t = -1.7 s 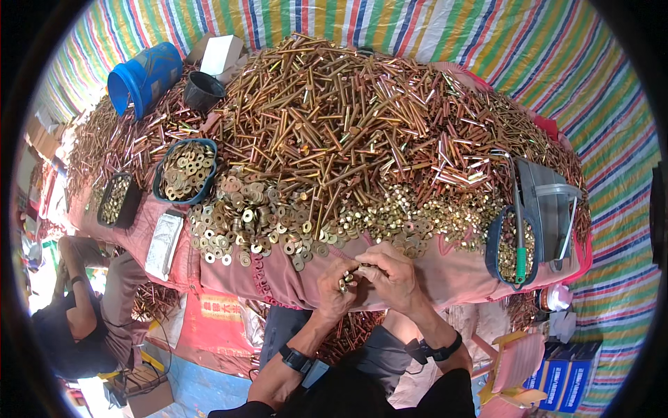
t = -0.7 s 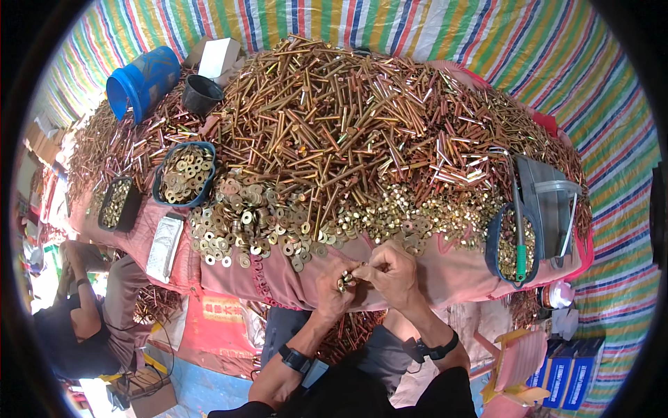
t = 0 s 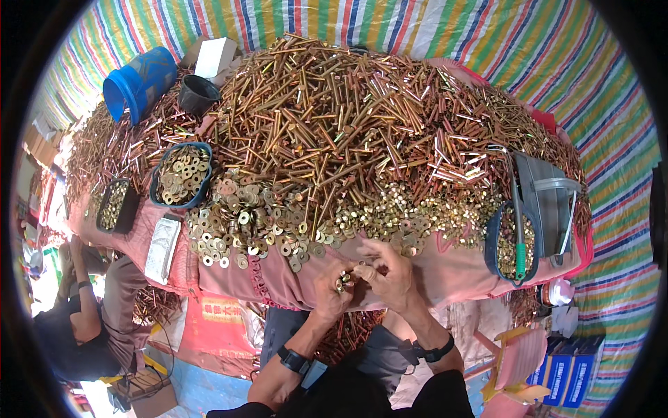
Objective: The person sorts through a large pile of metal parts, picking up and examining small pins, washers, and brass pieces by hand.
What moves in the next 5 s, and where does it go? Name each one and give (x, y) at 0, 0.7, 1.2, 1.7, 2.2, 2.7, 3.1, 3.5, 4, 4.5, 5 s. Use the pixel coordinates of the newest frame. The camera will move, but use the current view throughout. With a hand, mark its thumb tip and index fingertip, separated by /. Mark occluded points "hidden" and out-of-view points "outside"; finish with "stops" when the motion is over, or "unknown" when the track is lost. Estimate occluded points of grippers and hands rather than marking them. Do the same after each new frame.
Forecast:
left hand: (353, 275)/(355, 266) (352, 270)/(351, 245) (356, 261)/(353, 238) (354, 265)/(347, 251) (354, 267)/(348, 259) (348, 267)/(346, 257) (353, 268)/(348, 251) (351, 268)/(349, 257) stops
right hand: (357, 265)/(364, 253) (396, 236)/(398, 229) (392, 229)/(391, 223) (380, 235)/(380, 231) (367, 237)/(365, 235) (357, 256)/(357, 254) (428, 204)/(427, 197) (424, 204)/(429, 176) (412, 182)/(405, 159) (409, 177)/(402, 143) (396, 176)/(381, 148)

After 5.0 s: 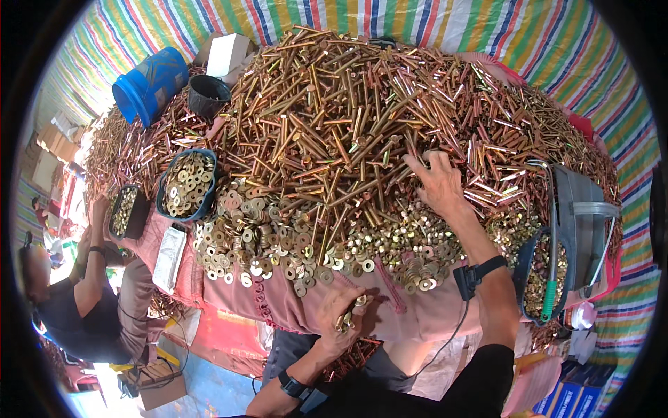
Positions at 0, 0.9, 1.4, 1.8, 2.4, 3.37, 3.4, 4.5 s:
bunch of brass-coloured bolts: (349, 316) (350, 310) (352, 305) (352, 302) (348, 306) (353, 303) (352, 303) (357, 307)
copper-coloured metal pin: hidden hidden (446, 224) (389, 273) (368, 284) (396, 276) (396, 278) hidden
right hand: (423, 188)/(407, 156) (395, 223)/(380, 201) (432, 225)/(433, 217) (400, 282)/(399, 273) (372, 286)/(375, 278) (401, 281)/(404, 274) (401, 284)/(404, 276) (361, 296)/(355, 273)

